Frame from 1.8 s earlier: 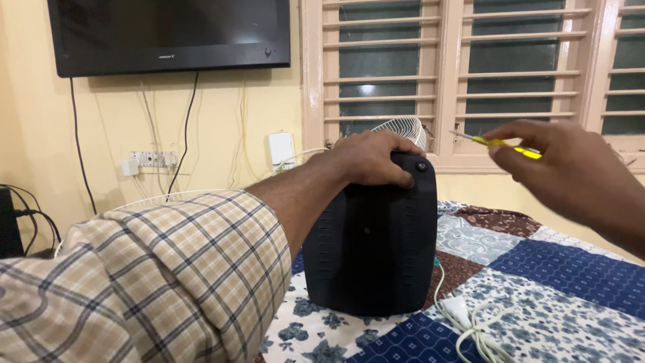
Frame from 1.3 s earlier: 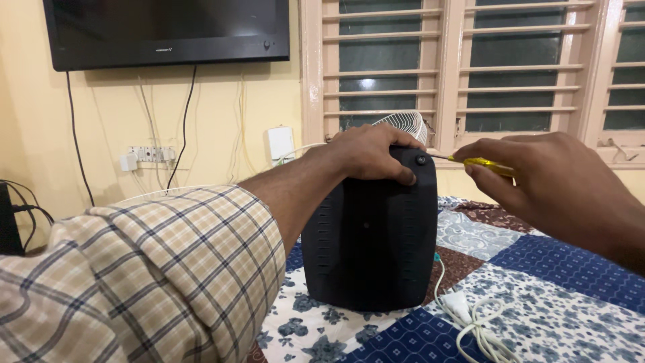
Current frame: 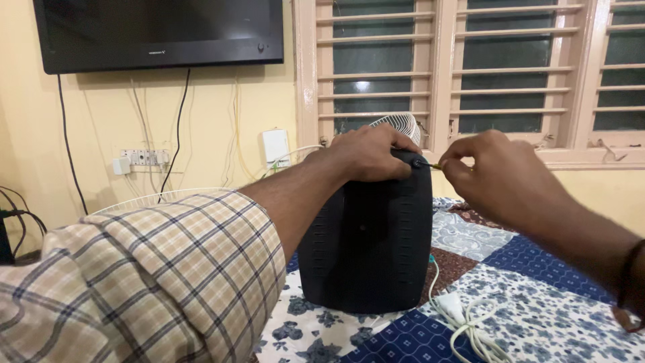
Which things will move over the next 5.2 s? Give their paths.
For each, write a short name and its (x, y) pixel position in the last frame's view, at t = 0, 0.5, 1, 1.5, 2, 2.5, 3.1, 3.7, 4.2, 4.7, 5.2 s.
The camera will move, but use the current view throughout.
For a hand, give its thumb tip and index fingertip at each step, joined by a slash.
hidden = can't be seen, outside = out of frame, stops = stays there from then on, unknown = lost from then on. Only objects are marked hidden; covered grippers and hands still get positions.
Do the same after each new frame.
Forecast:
yellow-handled screwdriver: (443, 167) (438, 178) (456, 184) (473, 174) (462, 168) (461, 165) (451, 179) (485, 169) (477, 161) (470, 166) (468, 166)
left hand: (402, 178)/(413, 154) (402, 174)/(417, 153) (401, 174)/(415, 151) (403, 171)/(412, 150) (401, 177)/(411, 150) (404, 177)/(413, 150) (406, 177)/(414, 152) (402, 177)/(414, 150) (378, 142)/(380, 106) (405, 172)/(409, 144) (415, 166)/(411, 149)
right hand: (443, 162)/(447, 170) (445, 169)/(453, 174) (475, 178)/(460, 188) (473, 184)/(466, 171) (458, 179)/(450, 167) (455, 172)/(454, 170) (460, 172)/(439, 180) (496, 154)/(473, 167) (483, 173)/(484, 160) (469, 175)/(467, 163) (476, 181)/(473, 167)

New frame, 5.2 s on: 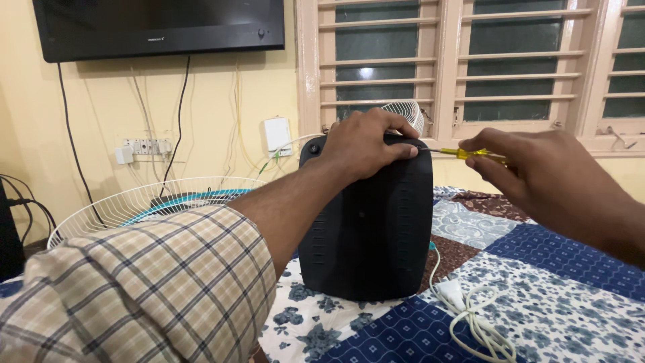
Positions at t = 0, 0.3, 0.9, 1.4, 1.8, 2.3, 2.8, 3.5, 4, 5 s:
yellow-handled screwdriver: (470, 154) (469, 163) (461, 147) (446, 160) (453, 168) (472, 153) (466, 155) (454, 145) (446, 163) (482, 160)
left hand: (417, 155)/(413, 137) (416, 157)/(413, 137) (413, 169)/(410, 144) (414, 164)/(412, 140) (413, 168)/(411, 143) (405, 170)/(410, 148) (413, 168)/(407, 147) (412, 171)/(405, 145) (412, 171)/(404, 145) (404, 175)/(402, 115)
right hand: (478, 169)/(475, 156) (470, 172)/(470, 163) (461, 152)/(461, 145) (459, 159)/(454, 175) (479, 163)/(460, 170) (478, 162)/(471, 147) (469, 162)/(459, 149) (453, 155)/(452, 143) (456, 158)/(442, 169) (487, 173)/(488, 158)

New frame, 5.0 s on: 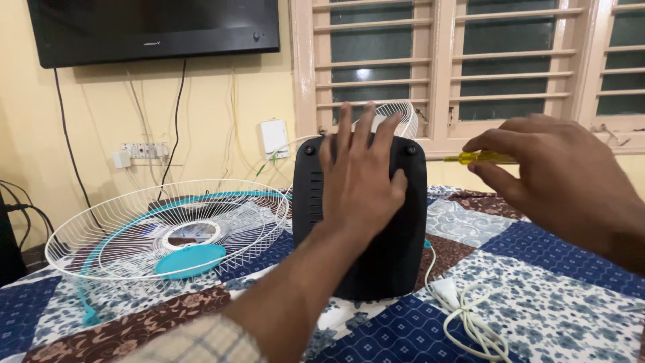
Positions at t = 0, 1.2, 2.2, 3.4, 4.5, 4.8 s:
yellow-handled screwdriver: (474, 157) (441, 163) (433, 149) (504, 133) (454, 148) (444, 156)
left hand: (398, 174)/(393, 115) (405, 167)/(398, 137) (409, 174)/(397, 141) (397, 184)/(383, 124) (401, 161)/(365, 129) (401, 162)/(362, 126)
right hand: (479, 170)/(480, 155) (443, 165)/(457, 175) (439, 143)/(451, 149) (515, 144)/(510, 152) (451, 160)/(454, 154) (440, 164)/(447, 152)

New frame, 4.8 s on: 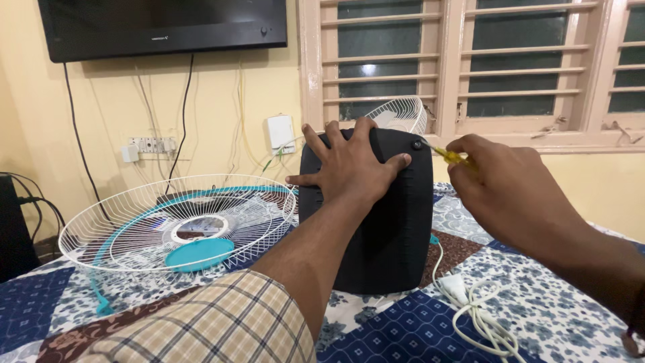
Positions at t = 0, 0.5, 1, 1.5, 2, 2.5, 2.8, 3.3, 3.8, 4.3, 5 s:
yellow-handled screwdriver: (453, 157) (454, 160) (454, 157) (442, 147) (441, 148) (463, 172) (503, 153) (467, 158) (463, 159) (449, 145) (447, 152)
left hand: (409, 162)/(370, 126) (409, 163)/(366, 123) (409, 163)/(370, 127) (410, 166)/(387, 133) (413, 169)/(389, 141) (408, 172)/(392, 115) (400, 155)/(393, 155) (416, 169)/(400, 141) (416, 167)/(397, 139) (417, 171)/(401, 142) (424, 166)/(401, 141)
right hand: (449, 165)/(456, 153) (457, 169)/(449, 154) (453, 164)/(447, 150) (448, 155)/(445, 143) (447, 145)/(444, 154) (482, 168)/(450, 175) (495, 139)/(475, 163) (473, 169)/(473, 156) (473, 172)/(461, 153) (485, 143)/(452, 135) (466, 149)/(455, 156)

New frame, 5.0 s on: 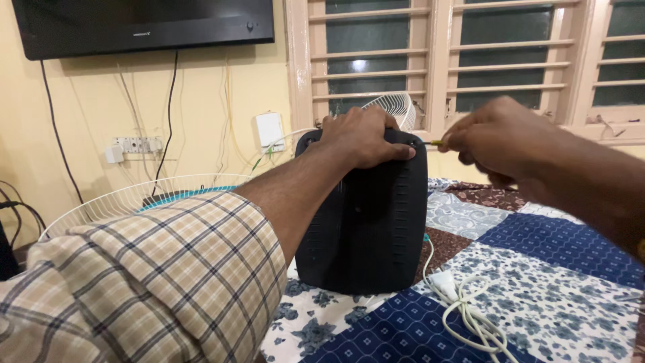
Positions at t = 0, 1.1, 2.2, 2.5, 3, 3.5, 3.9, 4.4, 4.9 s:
yellow-handled screwdriver: (440, 144) (453, 145) (426, 139) (436, 135) (455, 152) (478, 135) (463, 149) (463, 148) (439, 142)
left hand: (417, 158)/(394, 134) (408, 153)/(385, 135) (411, 154)/(392, 136) (415, 154)/(394, 132) (413, 156)/(393, 134) (413, 154)/(391, 134) (410, 158)/(389, 134) (401, 169)/(390, 124) (407, 165)/(395, 132)
right hand: (459, 141)/(448, 148) (469, 154)/(449, 137) (448, 147)/(440, 135) (438, 125)/(434, 126) (473, 141)/(452, 154) (481, 145)/(474, 133) (468, 163)/(450, 140) (468, 157)/(458, 143) (459, 156)/(451, 140)

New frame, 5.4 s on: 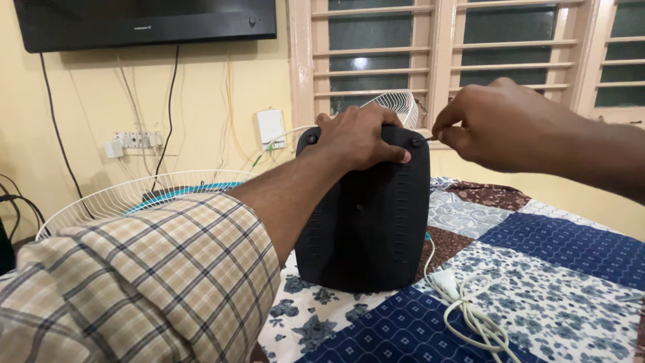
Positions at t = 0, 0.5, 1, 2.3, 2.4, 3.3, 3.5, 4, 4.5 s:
yellow-handled screwdriver: (435, 137) (443, 150) (455, 158) (558, 260) (564, 263) (490, 274) (493, 278) (501, 285) hidden
left hand: (409, 164)/(399, 133) (409, 162)/(397, 133) (409, 161)/(391, 125) (459, 214)/(458, 199) (469, 215)/(460, 193) (467, 260)/(457, 232) (468, 261)/(457, 232) (489, 259)/(486, 233) (516, 246)/(512, 221)
right hand: (445, 130)/(444, 128) (457, 142)/(449, 154) (469, 150)/(454, 162) (554, 251)/(553, 259) (563, 252)/(559, 263) (472, 261)/(487, 253) (472, 263)/(488, 258) (635, 270)/(630, 267) (624, 310)/(621, 300)

